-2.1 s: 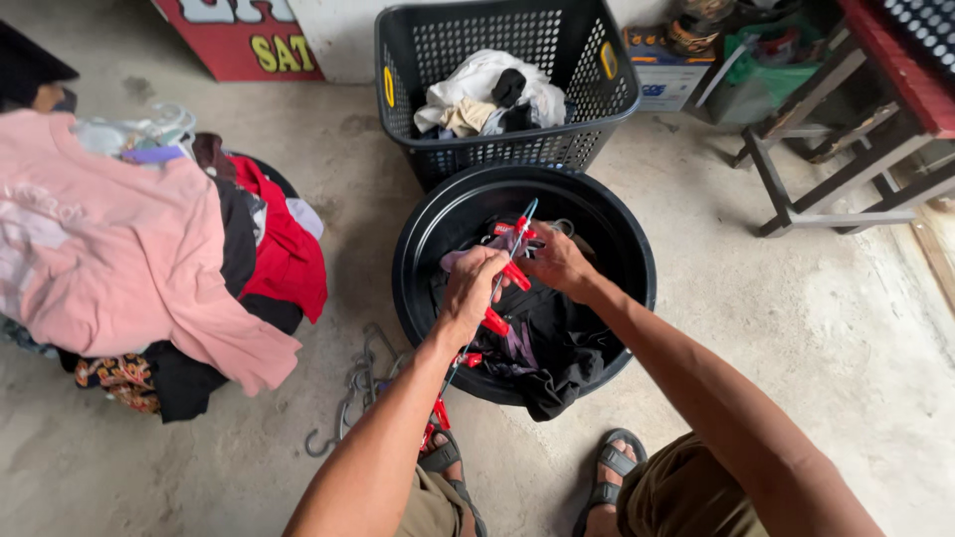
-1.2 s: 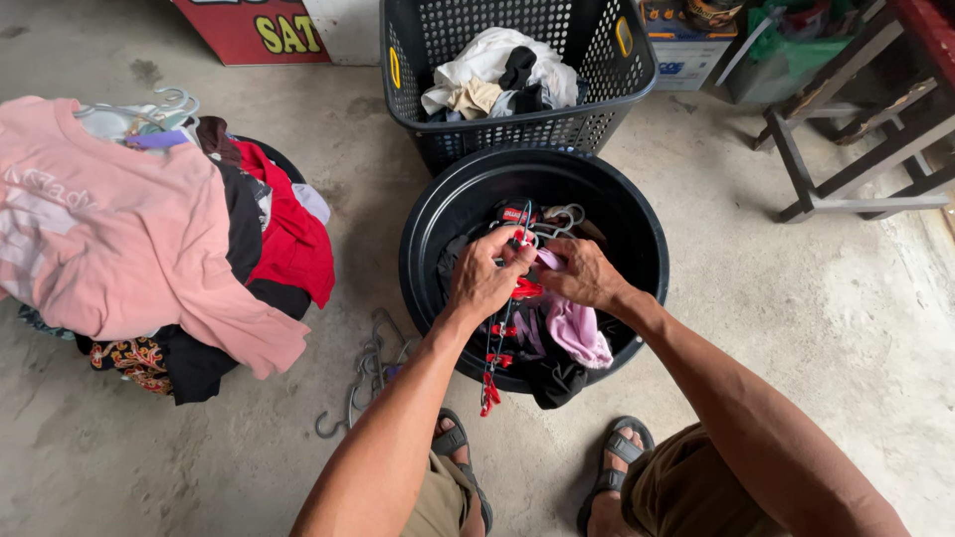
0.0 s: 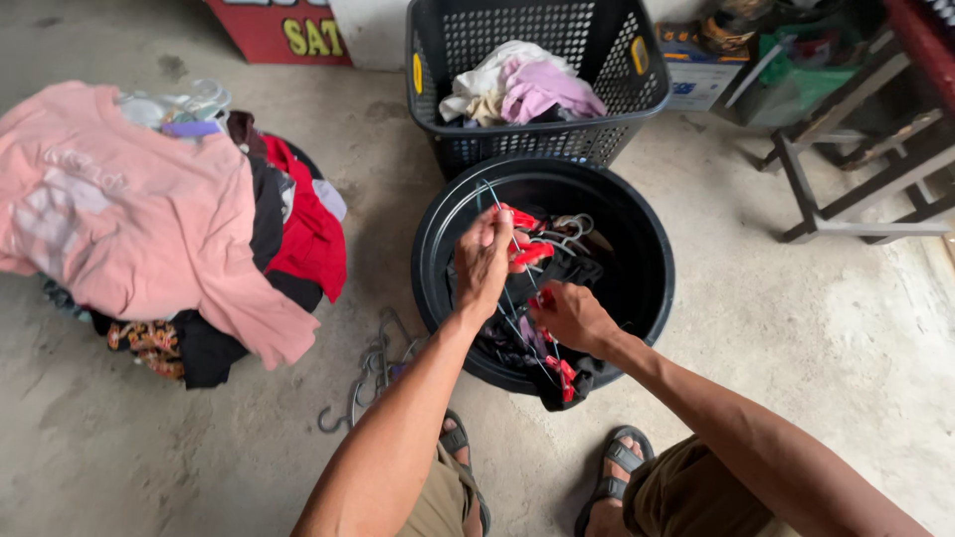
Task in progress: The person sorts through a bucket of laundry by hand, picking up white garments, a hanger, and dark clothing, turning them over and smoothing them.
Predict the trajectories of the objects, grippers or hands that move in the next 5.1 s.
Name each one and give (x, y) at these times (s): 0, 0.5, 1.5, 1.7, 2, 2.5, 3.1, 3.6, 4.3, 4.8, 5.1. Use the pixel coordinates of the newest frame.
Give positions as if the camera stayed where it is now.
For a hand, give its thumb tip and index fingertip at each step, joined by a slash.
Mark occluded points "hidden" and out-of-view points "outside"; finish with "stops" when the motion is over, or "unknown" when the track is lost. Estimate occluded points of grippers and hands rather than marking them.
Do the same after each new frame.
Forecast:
blue wire hanger with red clips: (522, 291) (558, 242) (482, 243) (462, 247) (388, 285) (363, 371) (372, 400) stops
black garment: (552, 365) (552, 365) (552, 365) (552, 365) (552, 365) (552, 365) (557, 362) (595, 296) (577, 328) (580, 312) (592, 299)
left hand: (509, 210)/(520, 225) (497, 231)/(491, 249) (450, 238)/(456, 245) (425, 259)/(427, 265) (350, 321)/(354, 317) (337, 422)/(343, 413) (472, 323)/(476, 309) (556, 301)/(545, 262) (563, 267)/(565, 257) (548, 315)/(543, 250) (523, 296)/(521, 280)
right hand: (533, 315)/(544, 307) (579, 262)/(580, 261) (583, 312)/(600, 297) (583, 317)/(595, 297) (583, 324)/(592, 305) (577, 343)/(582, 322) (568, 357)/(560, 352) (608, 235)/(594, 241) (591, 324)/(570, 231) (607, 246)/(595, 240) (656, 239)/(656, 215)

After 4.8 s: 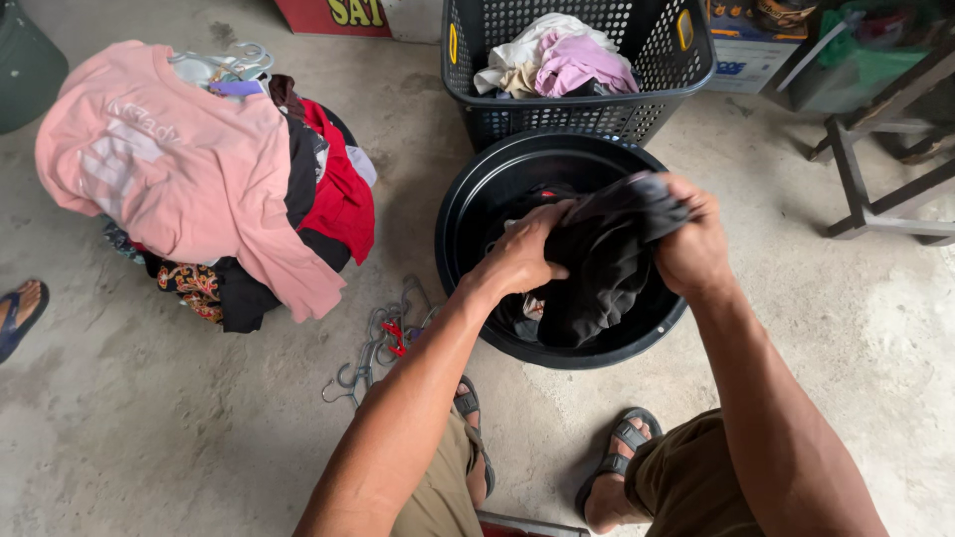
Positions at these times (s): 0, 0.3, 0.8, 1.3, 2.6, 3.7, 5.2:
black garment: (600, 261) (615, 248) (577, 249) (566, 268) (550, 229) (593, 226) (532, 234)
left hand: (569, 271)/(570, 205) (546, 252)/(546, 236) (467, 172)/(467, 168) (558, 191)/(574, 174) (523, 169)/(530, 157) (528, 185)/(544, 171) (477, 170)/(519, 157)
right hand: (635, 202)/(624, 194) (686, 192)/(689, 167) (715, 215)/(709, 210) (589, 249)/(600, 172) (552, 277)/(564, 208) (654, 213)/(642, 200) (523, 325)/(520, 291)

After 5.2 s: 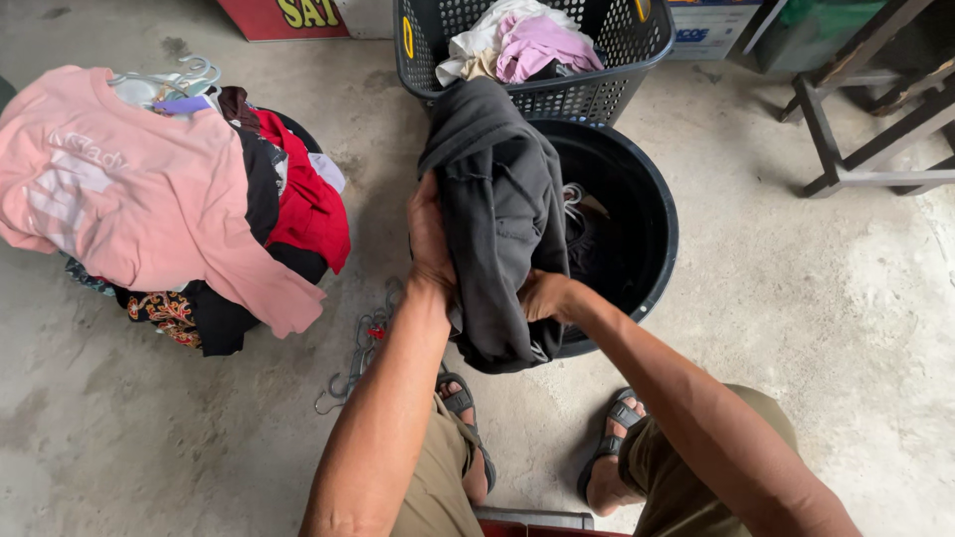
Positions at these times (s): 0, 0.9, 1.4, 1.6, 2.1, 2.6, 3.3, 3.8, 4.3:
black garment: (497, 224) (545, 215) (545, 233) (503, 237) (457, 231) (475, 211) (512, 250) (557, 247) (554, 206)
gray plastic hanger: hidden (669, 241) (662, 263) (569, 249) (584, 212) (555, 390) stops
left hand: (429, 165)/(471, 148) (445, 196)/(410, 168) (484, 166)/(473, 160) (425, 142)/(425, 139) (391, 154)/(399, 150) (421, 151)/(430, 143) (440, 157)/(437, 153) (537, 196)/(529, 222) (408, 135)/(442, 138)
right hand: (498, 317)/(493, 283) (621, 202)/(606, 199) (587, 224)/(575, 229) (591, 256)/(569, 253) (663, 198)/(637, 203) (545, 373)/(551, 374) (553, 200)/(545, 212) (595, 156)/(580, 152) (698, 134)/(686, 151)

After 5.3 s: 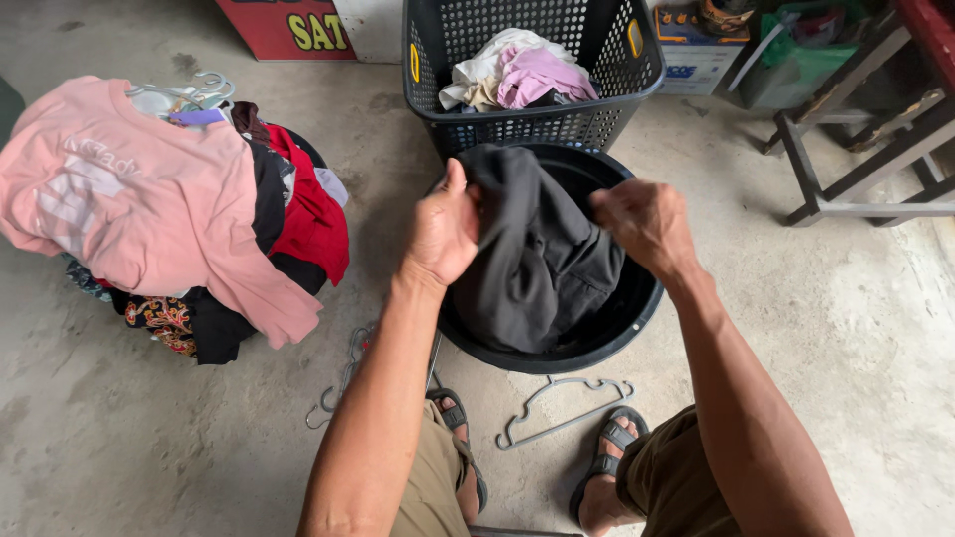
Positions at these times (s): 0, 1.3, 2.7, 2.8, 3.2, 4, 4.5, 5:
black garment: (530, 251) (526, 246) (543, 267) (535, 260) (548, 249) (550, 229) (560, 258) (560, 250)
left hand: (455, 162)/(489, 161) (485, 172)/(492, 168) (546, 239)/(524, 236) (542, 230)/(529, 225) (552, 237)/(531, 233) (482, 183)/(483, 189) (558, 241)/(500, 197) (511, 222)/(489, 207)
right hand: (598, 196)/(603, 207) (588, 184)/(604, 202) (562, 223)/(584, 232) (567, 224)/(591, 226) (582, 191)/(572, 192) (630, 196)/(634, 178) (544, 195)/(549, 189) (572, 182)/(568, 181)

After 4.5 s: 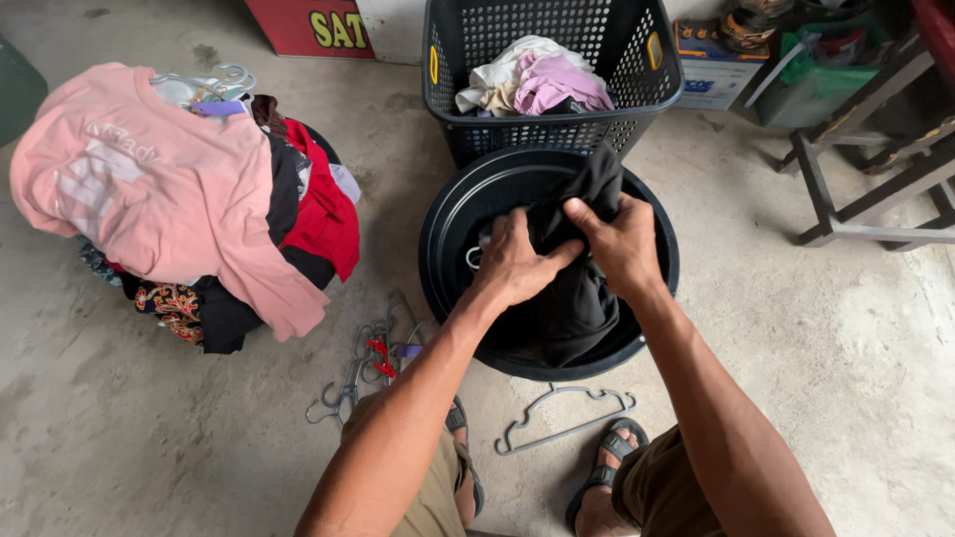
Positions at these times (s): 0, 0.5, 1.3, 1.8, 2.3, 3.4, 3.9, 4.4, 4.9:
black garment: (577, 268) (579, 261) (540, 260) (537, 284) (574, 263) (556, 266) (572, 269) (585, 247) (548, 273)
left hand: (576, 252)/(521, 205) (531, 230)/(509, 214) (502, 212)/(528, 213) (530, 200)/(550, 211) (535, 213)/(553, 215) (537, 210)/(539, 218) (557, 254)/(543, 241) (509, 220)/(528, 230) (514, 176)/(553, 182)
right hand: (566, 205)/(571, 200) (596, 194)/(591, 193) (570, 231)/(578, 219) (580, 229)/(567, 215) (634, 199)/(631, 190) (626, 179)/(624, 189) (635, 183)/(635, 184) (690, 167)/(678, 165) (586, 208)/(593, 220)

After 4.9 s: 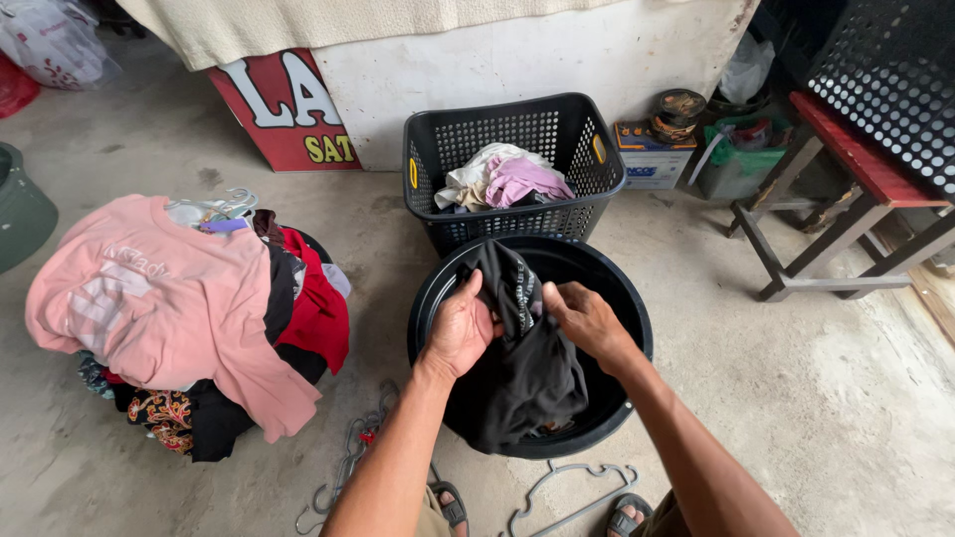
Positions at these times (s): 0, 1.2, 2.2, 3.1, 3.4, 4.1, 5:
black garment: (519, 351) (482, 318) (538, 358) (554, 365) (515, 362) (546, 351) (575, 349)
left hand: (477, 270)/(512, 271) (477, 278)/(487, 272) (489, 289)/(482, 293) (535, 325)/(537, 322) (519, 298)/(524, 281) (506, 317)/(499, 314) (545, 367)/(540, 344)
right hand: (545, 290)/(555, 298) (516, 349)/(538, 301) (570, 285)/(573, 282) (551, 312)/(567, 280) (543, 326)/(535, 302) (570, 288)/(558, 289) (618, 258)/(615, 263)

